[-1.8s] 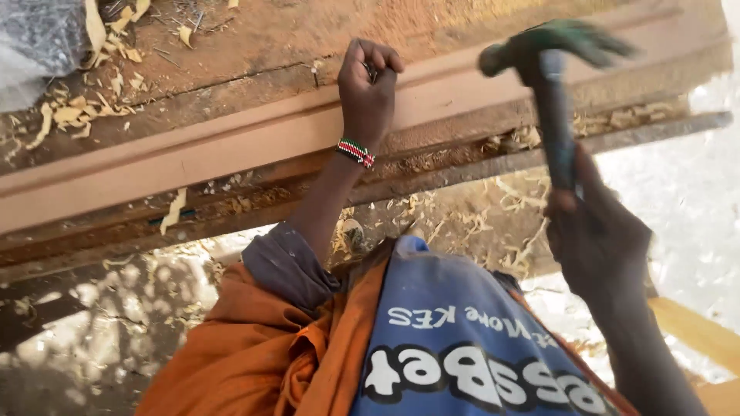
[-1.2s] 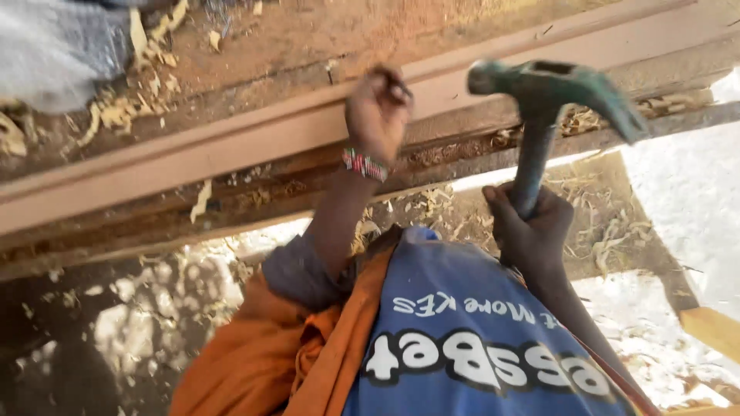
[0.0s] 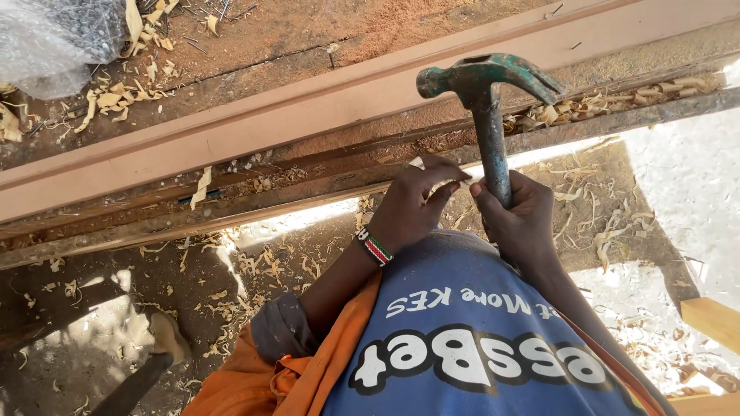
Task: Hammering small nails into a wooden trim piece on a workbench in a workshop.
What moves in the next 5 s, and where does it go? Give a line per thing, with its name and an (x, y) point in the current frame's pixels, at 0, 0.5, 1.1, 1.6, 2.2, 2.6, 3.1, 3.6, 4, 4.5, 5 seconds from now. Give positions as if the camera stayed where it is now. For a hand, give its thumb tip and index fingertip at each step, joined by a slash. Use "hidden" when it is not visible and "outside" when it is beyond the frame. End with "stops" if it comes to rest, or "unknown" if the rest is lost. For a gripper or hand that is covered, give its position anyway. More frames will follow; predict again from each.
green claw hammer: (488, 125) (533, 112) (529, 149) (598, 44) (528, 70) (509, 49) (528, 28) (525, 17) (575, 62) (602, 91) (587, 123)
small steel nail: (468, 181) hidden hidden hidden hidden (440, 52) (440, 50) hidden hidden hidden hidden
left hand: (460, 183)/(469, 177) (439, 145)/(445, 136) (439, 39)/(438, 37) (435, 42)/(447, 43) (437, 49)/(437, 53) (431, 57)/(444, 43) (418, 56)/(444, 40) (390, 40)/(390, 17) (425, 41)/(425, 59) (430, 44)/(425, 52) (442, 12)/outside
right hand: (474, 188)/(478, 199) (517, 196)/(512, 179) (524, 211)/(521, 235) (512, 153)/(521, 116) (556, 143)/(563, 95) (555, 128)/(550, 79) (575, 107)/(572, 54) (587, 114)/(578, 46) (599, 137)/(609, 92) (620, 174)/(630, 126) (608, 205)/(616, 156)

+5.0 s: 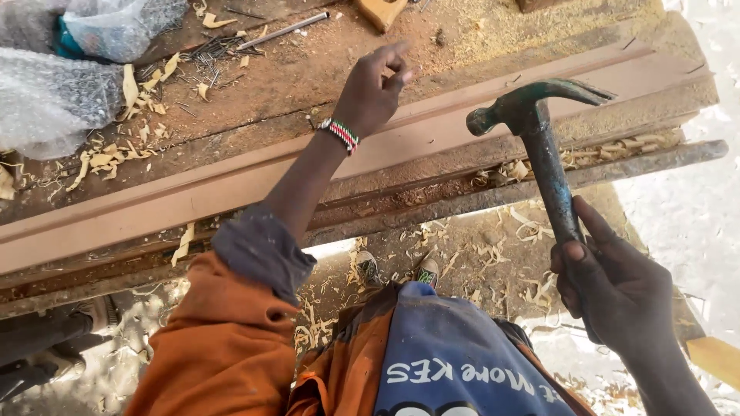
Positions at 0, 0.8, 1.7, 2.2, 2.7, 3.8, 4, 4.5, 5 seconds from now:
green claw hammer: (547, 173) (506, 138) (469, 113) (483, 69) (467, 103) (506, 206) (502, 198) (502, 197) (543, 192)
bunch of small nails: hidden hidden hidden hidden hidden hidden (458, 242) (471, 258) hidden
left hand: (411, 73)/(415, 59) (404, 105)/(408, 106) (411, 110)/(417, 100) (369, 89)/(360, 73) (364, 91)/(355, 76) (434, 195)/(441, 174) (478, 240)/(482, 206) (474, 236)/(487, 218) (500, 263)/(505, 258)
right hand: (572, 253)/(578, 204) (533, 209)/(540, 164) (515, 184)/(510, 142) (530, 145)/(531, 96) (516, 164)/(507, 127) (478, 263)/(486, 265) (475, 262)/(487, 257) (483, 269)/(487, 272) (512, 257)/(510, 268)

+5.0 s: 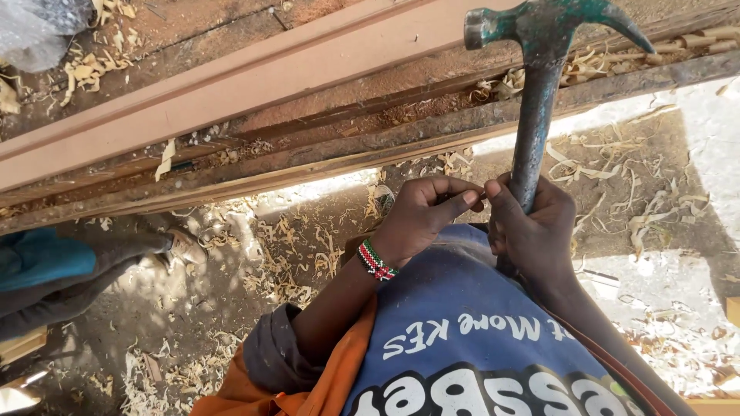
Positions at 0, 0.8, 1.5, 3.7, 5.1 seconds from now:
green claw hammer: (536, 104) (504, 113) (462, 140) hidden (426, 81)
left hand: (475, 191)/(485, 186) (451, 191)/(456, 193) (421, 155)/(432, 130) outside outside
right hand: (489, 184)/(487, 197) (470, 196)/(469, 201) (436, 212)/(447, 206) unknown

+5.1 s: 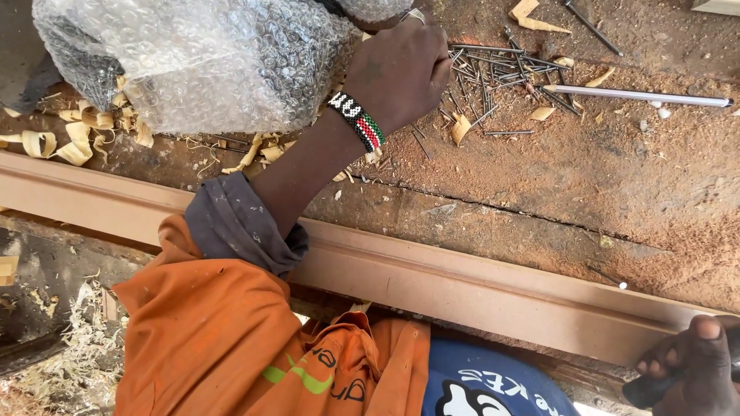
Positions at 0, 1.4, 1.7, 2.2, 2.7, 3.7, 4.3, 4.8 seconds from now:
green claw hammer: (694, 364) outside outside outside outside outside outside outside
small steel nail: hidden (592, 372) (612, 394) (603, 395) (592, 378) stops
left hand: (450, 63)/(435, 67) (569, 335)/(572, 319) (592, 354)/(588, 337) (585, 344)/(589, 347) (576, 331)/(588, 341) (547, 296)/(541, 306) (547, 290)/(534, 294) outside/(584, 409)
right hand: (710, 312)/(677, 346) outside outside outside outside outside outside outside

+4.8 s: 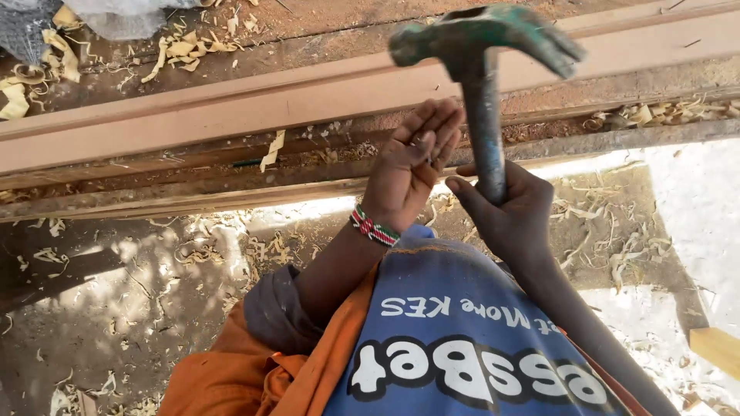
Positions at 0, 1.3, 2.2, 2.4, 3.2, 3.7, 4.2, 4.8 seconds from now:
green claw hammer: (482, 110) (559, 94) (467, 61) (480, 51) (505, 25) (492, 46) (436, 88) (367, 117)
bunch of small nails: hidden hidden hidden hidden hidden hidden (373, 121) (344, 171)
left hand: (432, 135)/(435, 103) (410, 47)/(415, 51) (410, 54)/(412, 47) (409, 56)/(411, 50) (366, 27)/(353, 13) (363, 23)/(348, 5) (366, 99)/(370, 69) (327, 137)/(364, 125)
right hand: (455, 179)/(469, 169) (552, 176)/(546, 168) (497, 121)/(498, 73) (501, 117)/(503, 67) (524, 87)/(529, 31) (512, 111)/(516, 61) (415, 165)/(425, 169) (361, 181)/(365, 189)

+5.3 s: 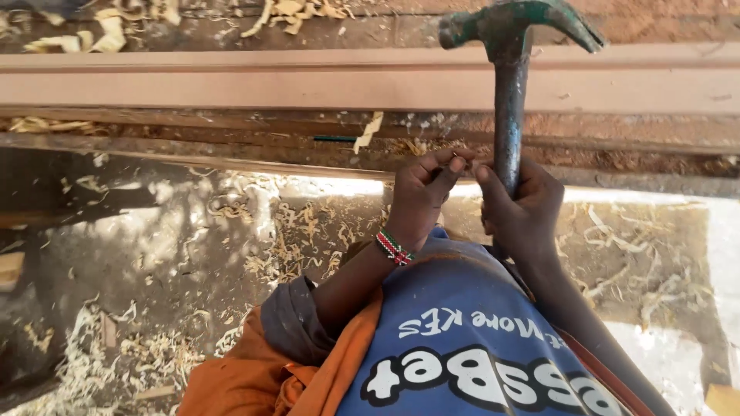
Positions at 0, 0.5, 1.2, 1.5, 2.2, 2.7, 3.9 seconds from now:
green claw hammer: (510, 104) (611, 105) (476, 144) (468, 137) (513, 122) (497, 155) (490, 144)
small steel nail: (465, 163) (434, 85) (421, 95) (422, 96) (415, 98) stops
left hand: (458, 162)/(468, 152) (427, 89)/(433, 85) (415, 97)/(425, 90) (419, 98)/(424, 98) (385, 55)/(390, 52) (373, 50)/(362, 41) (404, 115)/(409, 120)
right hand: (481, 171)/(482, 177) (578, 186)/(563, 166) (465, 217)/(495, 178) (456, 220)/(482, 181) (482, 227)/(517, 188) (438, 199)/(447, 207) (460, 201)/(463, 199)

